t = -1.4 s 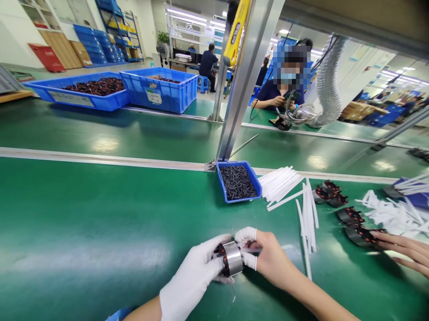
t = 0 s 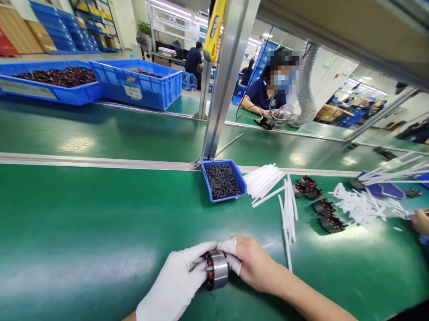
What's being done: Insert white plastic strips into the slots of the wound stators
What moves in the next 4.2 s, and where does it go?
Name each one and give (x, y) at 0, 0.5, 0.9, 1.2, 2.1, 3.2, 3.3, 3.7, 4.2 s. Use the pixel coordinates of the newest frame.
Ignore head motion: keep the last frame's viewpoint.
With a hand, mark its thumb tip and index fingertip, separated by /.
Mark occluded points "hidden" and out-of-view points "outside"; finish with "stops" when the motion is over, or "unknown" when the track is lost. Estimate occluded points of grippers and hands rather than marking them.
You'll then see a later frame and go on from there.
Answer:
wound steel stator: (217, 269) (215, 276) (215, 277) (206, 264) (201, 257) (210, 258) (210, 260) (211, 264) (211, 270)
white plastic strip: hidden hidden hidden (244, 276) (245, 260) hidden hidden hidden hidden
white plastic strip: (248, 249) (255, 247) (257, 243) (255, 256) (270, 248) (254, 287) (254, 287) (249, 292) (241, 298)
white plastic strip: hidden hidden hidden hidden (236, 236) (234, 248) (234, 249) (231, 253) (255, 249)
left hand: (207, 271)/(222, 246) (205, 276)/(223, 258) (205, 275)/(224, 257) (200, 265)/(212, 245) (204, 252)/(206, 227) (212, 259)/(211, 231) (209, 261)/(211, 232) (202, 267)/(214, 236) (201, 271)/(217, 245)
right hand: (228, 258)/(221, 264) (234, 263)/(224, 269) (230, 265)/(220, 267) (267, 231)/(258, 230) (249, 234)/(245, 238) (228, 254)/(227, 261) (227, 254)/(227, 261) (221, 256)/(212, 253) (232, 259)/(211, 251)

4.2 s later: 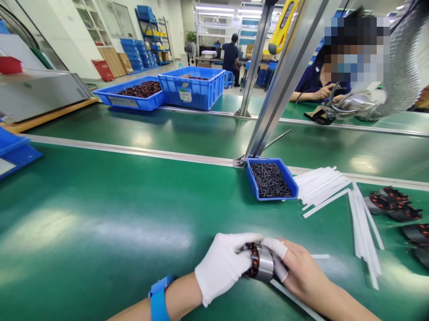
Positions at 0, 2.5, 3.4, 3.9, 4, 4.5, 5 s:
wound steel stator: (261, 263) hidden hidden hidden hidden (253, 269) (253, 255)
white plastic strip: (296, 300) hidden hidden hidden hidden hidden (331, 274)
white plastic strip: (312, 257) hidden hidden hidden hidden hidden (294, 262)
white plastic strip: hidden (291, 217) hidden hidden hidden (308, 227) (290, 244)
left hand: (251, 260)/(265, 241) (341, 123)/(337, 127) unknown
right hand: (280, 260)/(259, 245) (316, 220)/(310, 220) unknown

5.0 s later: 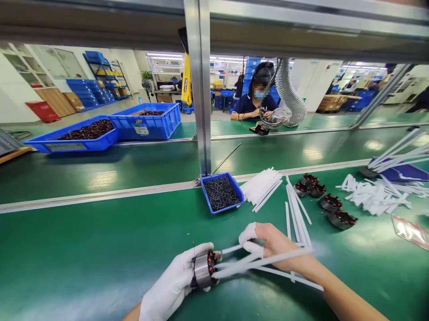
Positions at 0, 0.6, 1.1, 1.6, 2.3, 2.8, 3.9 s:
wound steel stator: (204, 270) (218, 271) (219, 271) (217, 279) (217, 284) (210, 280) (206, 262)
white plastic strip: (263, 261) (250, 253) (251, 257) (256, 285) (258, 292) (256, 292) hidden
white plastic strip: (238, 247) (237, 260) (237, 260) (278, 263) (273, 267) (255, 269) (253, 237)
left hand: (210, 267)/(214, 247) (220, 271)/(223, 247) (214, 270)/(221, 248) (211, 277)/(223, 262) (209, 284)/(232, 266) (211, 273)/(221, 260) (208, 259)/(213, 241)
right hand: (248, 243)/(244, 248) (231, 264)/(233, 274) (228, 262)/(229, 270) (230, 269)/(225, 268) (236, 275)/(233, 283) (248, 228)/(242, 228) (245, 247)/(244, 251)

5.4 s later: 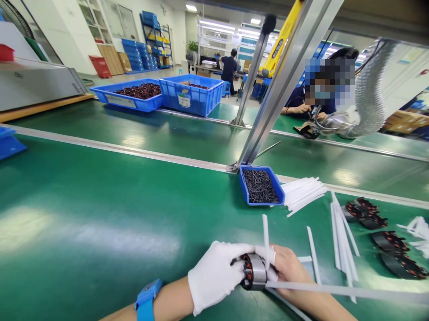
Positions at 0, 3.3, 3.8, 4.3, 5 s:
wound steel stator: (254, 272) hidden hidden hidden (252, 256)
white plastic strip: hidden hidden (343, 273) (272, 251) (316, 278)

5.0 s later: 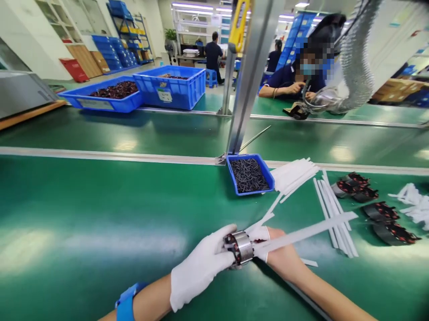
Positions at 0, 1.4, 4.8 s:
wound steel stator: (241, 248) (272, 251) outside
white plastic strip: (305, 261) (276, 257) hidden
left hand: (244, 257)/(240, 226) (230, 262)/(252, 240) unknown
right hand: (250, 248)/(245, 250) (253, 255)/(243, 247) (396, 168)/(376, 153)

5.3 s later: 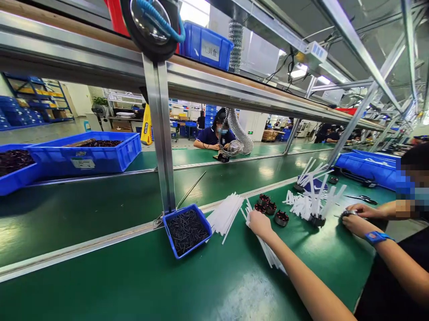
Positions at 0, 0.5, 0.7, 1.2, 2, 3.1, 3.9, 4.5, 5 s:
white plastic strip: hidden (243, 222) (215, 282) (201, 311) (203, 318) (225, 302) outside outside outside
white plastic strip: hidden hidden hidden hidden hidden hidden hidden (238, 241) (205, 289)
right hand: (247, 220)/(249, 217) (242, 228)/(241, 229) (224, 276)/(223, 278) (194, 318)/outside outside outside (268, 229)/(266, 232) (247, 246)/(243, 247) (210, 295)/(214, 295)

